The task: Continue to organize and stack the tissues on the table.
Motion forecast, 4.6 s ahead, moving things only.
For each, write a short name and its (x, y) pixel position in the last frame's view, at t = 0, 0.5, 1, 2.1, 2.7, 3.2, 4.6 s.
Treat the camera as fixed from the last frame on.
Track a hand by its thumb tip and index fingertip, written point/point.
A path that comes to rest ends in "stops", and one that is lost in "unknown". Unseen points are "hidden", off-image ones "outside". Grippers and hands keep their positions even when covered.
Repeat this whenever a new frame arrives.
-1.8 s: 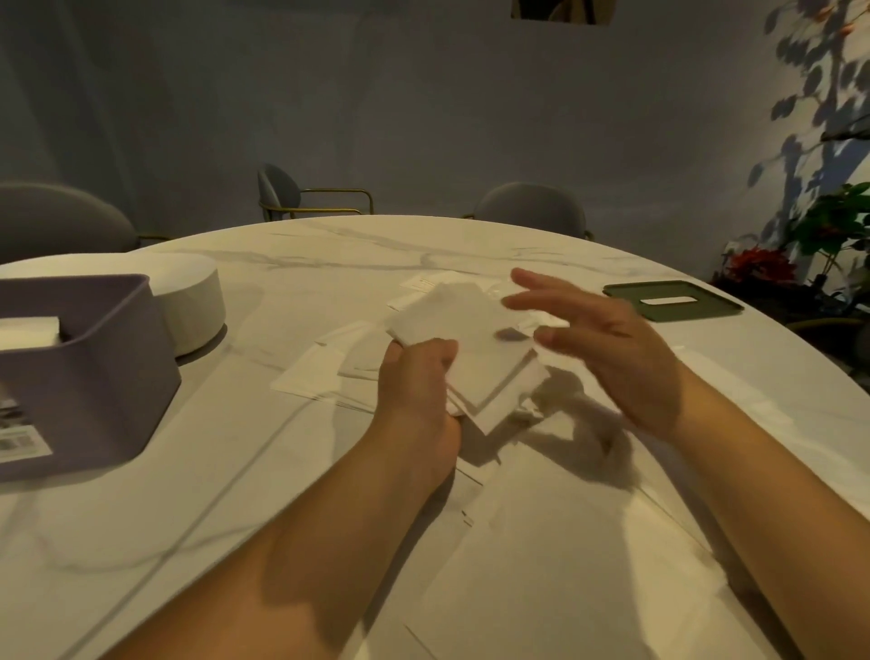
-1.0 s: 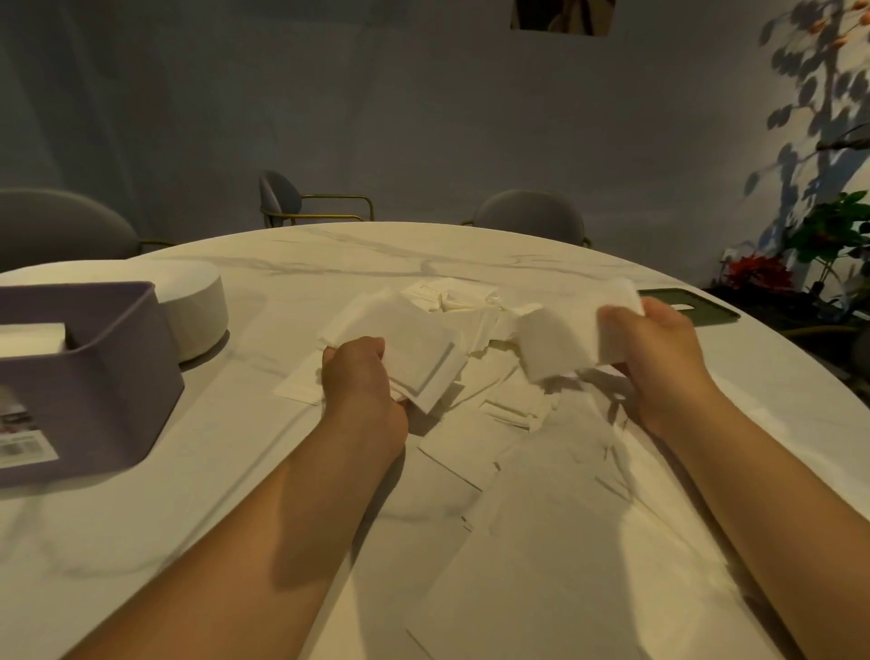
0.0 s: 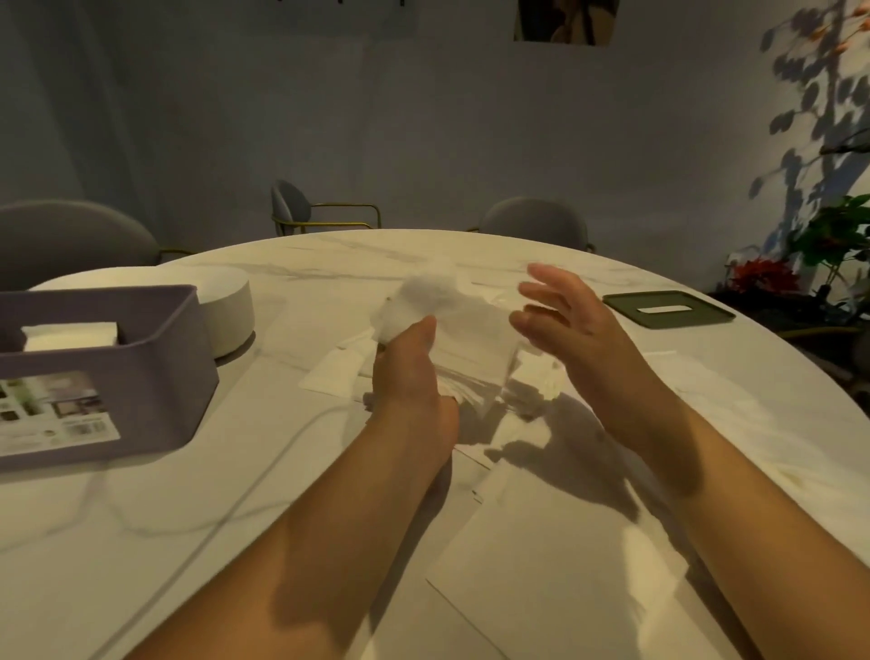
stack of white tissues: (455, 340) (363, 352) (330, 423) (346, 423) (337, 422) (333, 419) (342, 434)
left hand: (435, 316)/(428, 312) (358, 370)/(311, 321) (324, 417)/(285, 328) (276, 377)/(277, 392) (286, 398)/(278, 360) (291, 383)/(280, 351) (294, 420)/(303, 366)
right hand: (496, 302)/(513, 260) (385, 368)/(403, 330) (329, 416)/(353, 335) (372, 408)/(384, 358) (355, 419)/(348, 356) (365, 424)/(354, 411) (370, 443)/(364, 431)

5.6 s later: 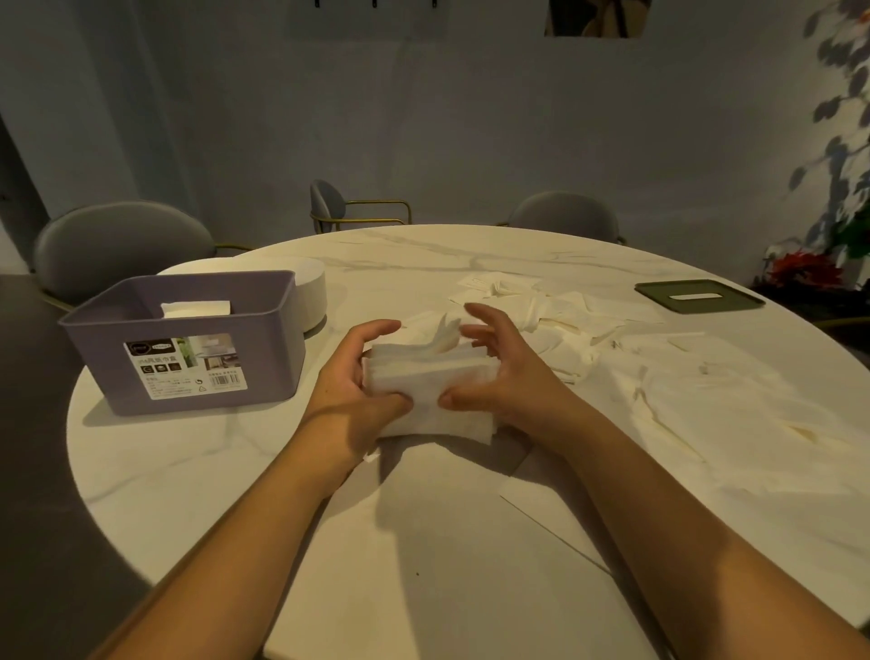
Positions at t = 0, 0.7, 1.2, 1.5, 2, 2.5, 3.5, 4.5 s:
left hand: (416, 398)/(408, 323) (416, 399)/(400, 320) (411, 378)/(384, 310) (408, 381)/(387, 311) (415, 392)/(410, 345) (419, 390)/(414, 333) (408, 380)/(374, 308) (394, 337)/(380, 309)
right hand: (432, 393)/(457, 304) (437, 379)/(453, 305) (446, 394)/(452, 319) (447, 369)/(458, 315) (440, 367)/(435, 344) (413, 369)/(407, 358) (470, 308)/(446, 313) (434, 349)/(438, 304)

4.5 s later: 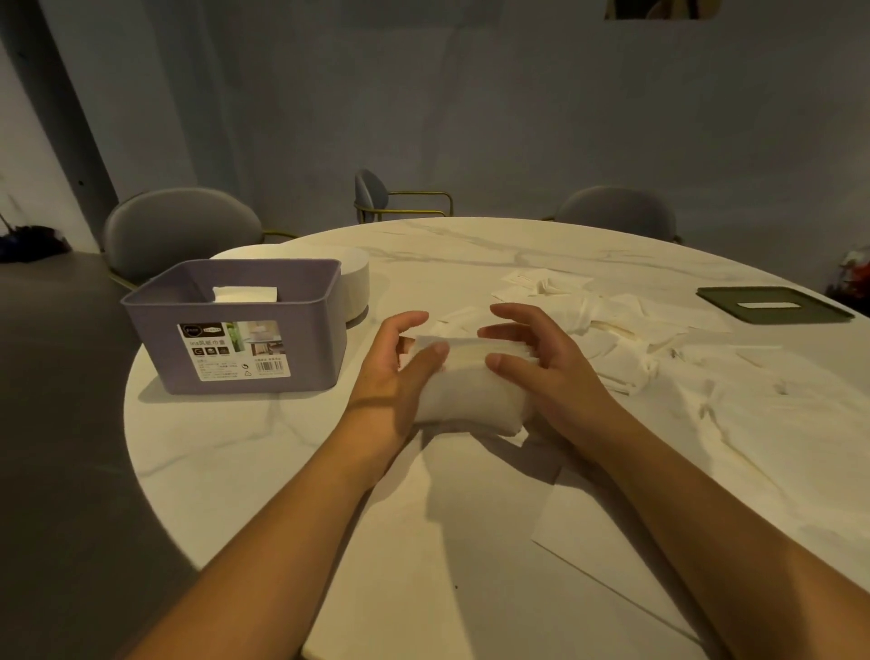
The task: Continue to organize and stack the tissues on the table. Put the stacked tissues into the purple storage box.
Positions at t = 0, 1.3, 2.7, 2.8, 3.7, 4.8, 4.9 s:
stack of white tissues: (468, 385) (472, 377) (414, 349) (363, 318) (288, 286) (272, 306) (273, 305)
left hand: (440, 333)/(427, 303) (453, 369)/(435, 321) (405, 323)/(415, 306) (353, 290)/(361, 269) (202, 306)/(232, 291) stops
right hand: (482, 348)/(489, 302) (490, 376)/(504, 306) (409, 259)/(441, 223) (365, 239)/(386, 240) (289, 286)/(302, 280) (278, 304)/(296, 294) (282, 299)/(297, 295)

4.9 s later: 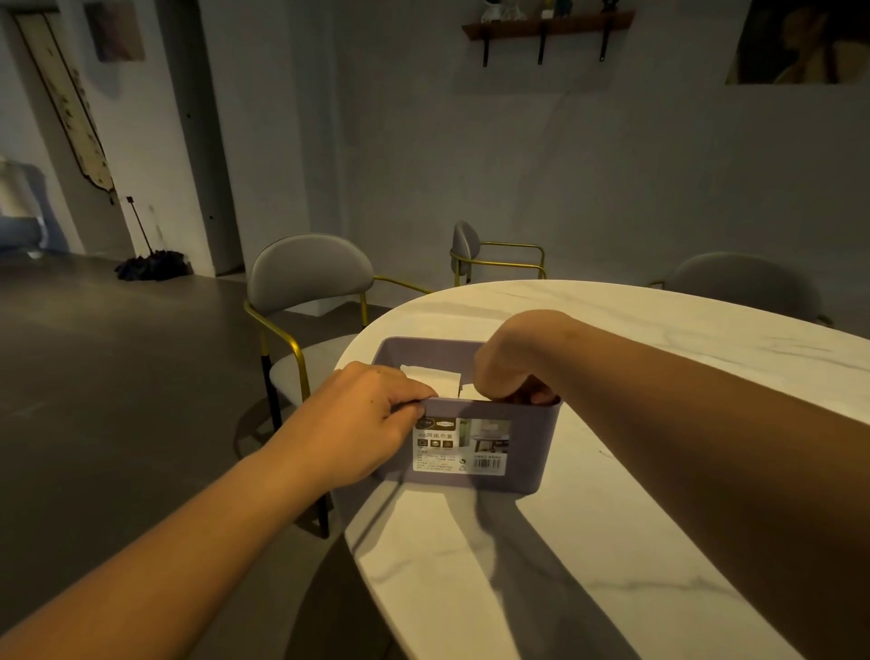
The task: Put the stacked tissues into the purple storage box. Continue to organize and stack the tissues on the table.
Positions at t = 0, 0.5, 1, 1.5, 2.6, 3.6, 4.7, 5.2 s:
stack of white tissues: (470, 392) (478, 391) (496, 391) (496, 391) hidden hidden hidden hidden
stack of white tissues: hidden hidden hidden hidden (773, 433) (792, 445) (680, 424) (742, 441)
left hand: (426, 395)/(454, 386) (428, 398)/(450, 386) (474, 398)/(485, 374) (764, 438)/(753, 414) (739, 426)/(774, 428) (773, 416)/(802, 417) (637, 374)/(672, 379) (702, 381)/(731, 391)
right hand: (482, 388)/(488, 380) (487, 390)/(495, 388) (521, 306)/(496, 332) (827, 408)/(791, 406) outside/(862, 428) (869, 476)/(841, 453) outside outside

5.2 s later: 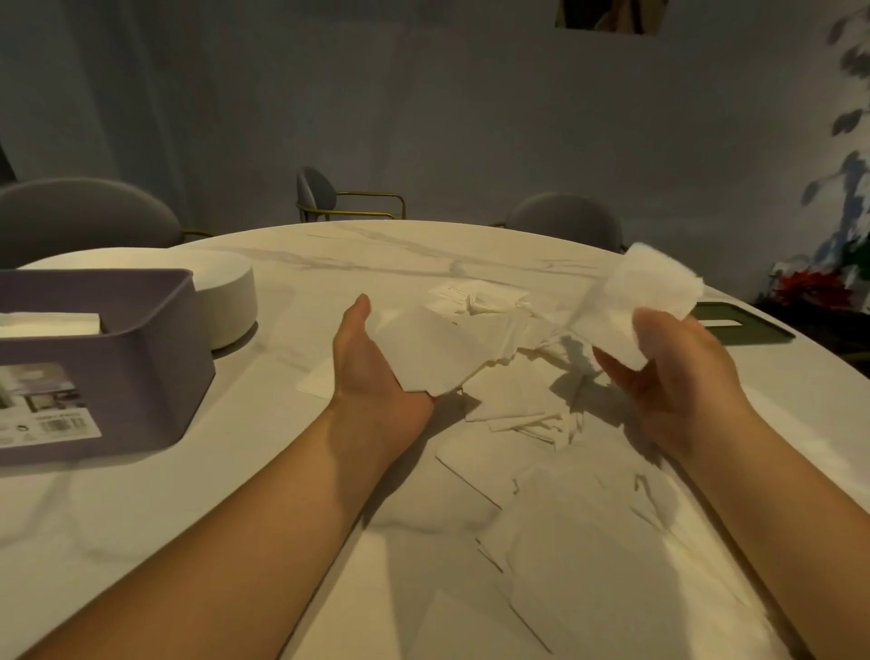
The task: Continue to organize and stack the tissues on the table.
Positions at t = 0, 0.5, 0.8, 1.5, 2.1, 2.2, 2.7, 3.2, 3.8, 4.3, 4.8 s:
stack of white tissues: (428, 351) (497, 389) (498, 367) (494, 386) (500, 397) (500, 401) (373, 344) (372, 350) (485, 389) (520, 392) (445, 366)
folded white tissue: (636, 302) (504, 362) hidden hidden hidden hidden hidden hidden hidden hidden hidden
folded white tissue: hidden hidden hidden (599, 334) (503, 349) (500, 350) hidden hidden hidden hidden hidden
folded white tissue: hidden hidden hidden hidden hidden hidden (502, 394) (513, 358) (517, 361) (588, 291) hidden
left hand: (376, 289)/(424, 299) (487, 322)/(509, 327) (462, 338)/(487, 332) (474, 328)/(490, 333) (470, 315)/(516, 335) (473, 325)/(515, 338) (354, 325)/(359, 317) (339, 317)/(356, 310) (448, 309)/(485, 330) (473, 317)/(524, 339) (418, 347)/(433, 338)
right hand: (627, 312)/(630, 307) (510, 376)/(488, 351) (537, 335)/(528, 319) (611, 335)/(618, 342) (524, 355)/(509, 338) (512, 362)/(496, 352) (537, 405)/(524, 370) (547, 339)/(525, 337) (530, 351)/(507, 334) (583, 307)/(583, 285) (500, 390)/(503, 374)

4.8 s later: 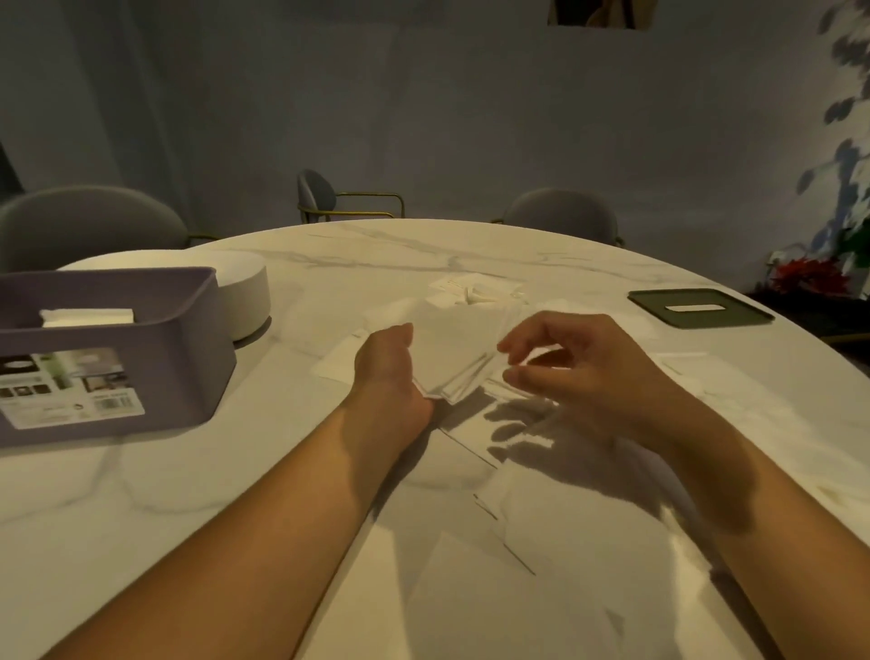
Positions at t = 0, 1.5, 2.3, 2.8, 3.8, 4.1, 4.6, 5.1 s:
stack of white tissues: (446, 350) (495, 396) (436, 355) (434, 360) (487, 384) (448, 359) (431, 358) (437, 361)
folded white tissue: hidden hidden (575, 550) (516, 423) (487, 348) hidden hidden hidden
folded white tissue: hidden hidden hidden hidden (577, 518) (577, 518) (537, 472) (567, 359)
left hand: (421, 333)/(435, 325) (484, 331)/(511, 330) (411, 342)/(412, 339) (407, 348)/(408, 341) (444, 301)/(483, 319) (417, 343)/(425, 339) (395, 342)/(405, 335) (405, 345)/(409, 337)
right hand: (494, 366)/(496, 350) (494, 353)/(480, 347) (510, 493)/(497, 461) (527, 348)/(528, 365) (514, 367)/(496, 359) (510, 399)/(506, 386) (502, 407)/(503, 416) (588, 331)/(593, 329)

